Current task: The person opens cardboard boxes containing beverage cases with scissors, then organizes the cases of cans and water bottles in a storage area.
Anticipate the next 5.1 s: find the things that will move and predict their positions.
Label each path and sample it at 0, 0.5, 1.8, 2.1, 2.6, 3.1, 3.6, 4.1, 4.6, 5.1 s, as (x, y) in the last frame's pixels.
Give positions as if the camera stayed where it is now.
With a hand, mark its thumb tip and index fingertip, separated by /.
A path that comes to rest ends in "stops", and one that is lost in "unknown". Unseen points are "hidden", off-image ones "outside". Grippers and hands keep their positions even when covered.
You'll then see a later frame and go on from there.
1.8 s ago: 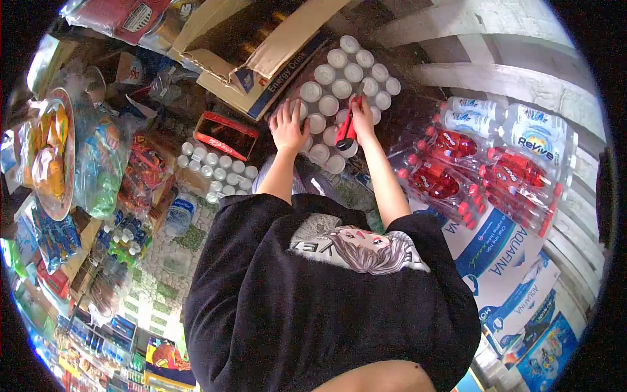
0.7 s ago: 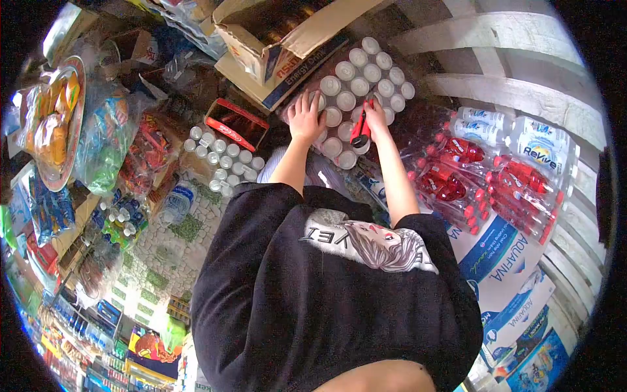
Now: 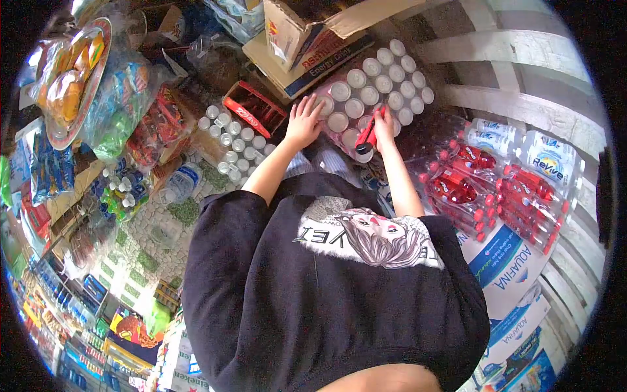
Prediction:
red utility knife: (367, 132) (367, 134) (338, 146) (335, 148) (330, 154) (326, 160) (321, 161) (311, 169) (310, 167) (303, 183)
left hand: (318, 124)/(323, 102) (249, 160)/(244, 158) (222, 219)/(224, 219) (221, 225)/(224, 224) (211, 229)/(214, 227) (213, 226)/(215, 226) (214, 228)/(218, 226) (212, 229)/(216, 229) (211, 234)/(215, 234) (210, 236)/(213, 234)
right hand: (376, 111)/(384, 104) (374, 112)/(373, 109) (347, 129)/(359, 119) (343, 132)/(358, 122) (336, 141)/(349, 128) (332, 146)/(349, 133) (328, 147)/(345, 135) (322, 151)/(342, 141) (322, 147)/(341, 137) (305, 165)/(320, 152)

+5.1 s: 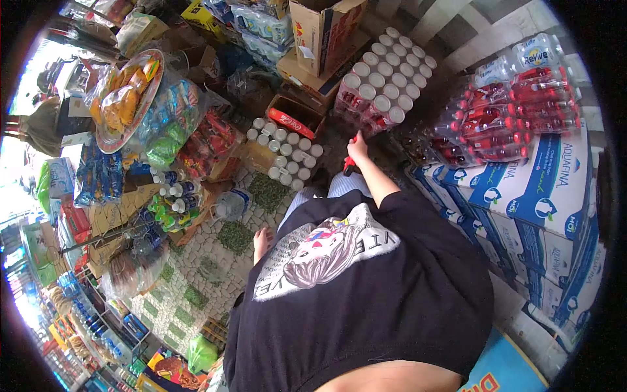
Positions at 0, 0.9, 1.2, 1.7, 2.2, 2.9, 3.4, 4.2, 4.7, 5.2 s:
red utility knife: (351, 160) (422, 90) (432, 69) (438, 52) (431, 46) (424, 40) (426, 40) (424, 39) (427, 35) (427, 33)
left hand: (264, 227)/(267, 228) (278, 182)/(280, 185) (297, 196)/(299, 199) (378, 95)/(351, 77) (392, 102)/(360, 70) (392, 102)/(360, 70) unknown
right hand: (350, 141)/(359, 129) (419, 90)/(423, 89) (427, 68)/(428, 66) (430, 54)/(430, 51) (427, 51)/(425, 48) (420, 48)/(418, 45) (424, 46)/(419, 42) (423, 45)/(420, 40) stops

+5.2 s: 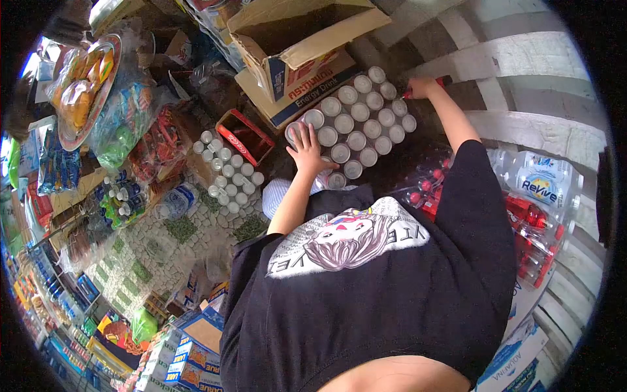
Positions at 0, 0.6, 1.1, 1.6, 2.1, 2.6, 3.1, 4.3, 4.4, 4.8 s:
red utility knife: (421, 88) (422, 85) (423, 82) (424, 84) (432, 81) (426, 87) (418, 94) (360, 181) stops
right hand: (409, 99)/(411, 88) (410, 95)/(412, 84) (413, 95)/(413, 82) (413, 94)/(415, 83) (421, 90)/(423, 79) (415, 94)/(419, 84) (412, 95)/(411, 90) (348, 175)/(356, 179) (347, 174)/(352, 179) (351, 177)/(354, 179)

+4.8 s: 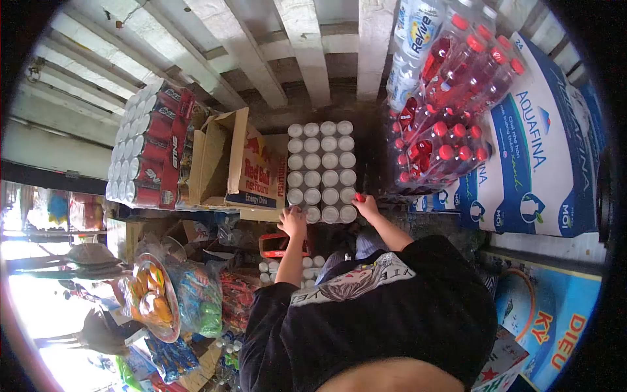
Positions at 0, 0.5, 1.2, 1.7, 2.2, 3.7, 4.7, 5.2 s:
red utility knife: (361, 199) (364, 204) (367, 220) (369, 217) (372, 216) (347, 180) (349, 161) (354, 164)
left hand: (305, 213)/(297, 210) (302, 211)/(295, 210) (309, 220)/(296, 211) (301, 222)/(297, 215) (299, 216)/(295, 215) (313, 208)/(311, 209) (314, 211)/(311, 210) (310, 221)/(309, 217)
right hand: (351, 200)/(357, 199) (354, 205)/(360, 203) (360, 224)/(368, 216) (362, 223)/(369, 215) (362, 220)/(370, 212) (341, 187)/(343, 177) (345, 164)/(353, 158) (346, 166)/(354, 163)

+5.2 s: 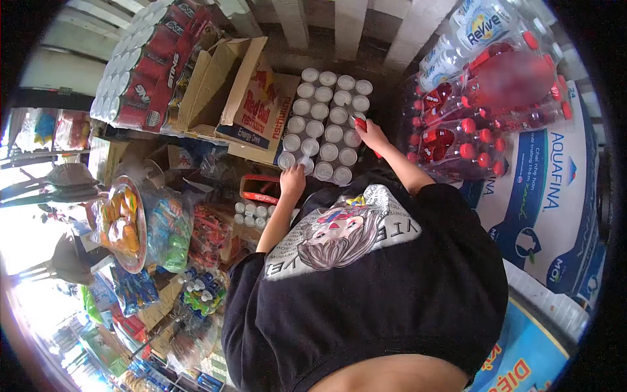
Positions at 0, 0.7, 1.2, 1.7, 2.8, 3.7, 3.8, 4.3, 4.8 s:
red utility knife: (363, 127) (349, 132) (336, 124) hidden hidden hidden hidden hidden hidden
left hand: (302, 172)/(301, 168) (320, 175)/(316, 173) (302, 136)/(280, 133) (300, 136)/(281, 133) stops
right hand: (355, 127)/(364, 126) (333, 129)/(340, 120) (305, 118)/(294, 112) (306, 118)/(295, 113) (304, 117)/(293, 113) (330, 124)/(317, 118) (328, 124)/(316, 118) (334, 125)/(320, 117) (343, 127)/(330, 121)

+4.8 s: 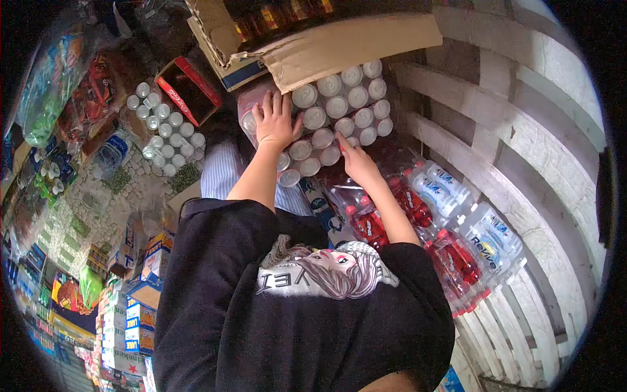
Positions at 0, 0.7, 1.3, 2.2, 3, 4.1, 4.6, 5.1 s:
red utility knife: hidden hidden hidden hidden hidden (359, 180) (339, 176) (323, 173)
left hand: (300, 116)/(285, 92) (302, 115)/(285, 91) (302, 116)/(286, 90) (302, 116)/(285, 90) (301, 116)/(286, 91) (306, 116)/(291, 91) (304, 122)/(293, 92) (317, 174)/(336, 157)
right hand: (343, 154)/(339, 132) (346, 167)/(344, 145) (350, 171)/(346, 148) (352, 174)/(347, 152) (352, 181)/(350, 159) (357, 192)/(352, 170) (341, 222)/(350, 213) (315, 176)/(327, 170)

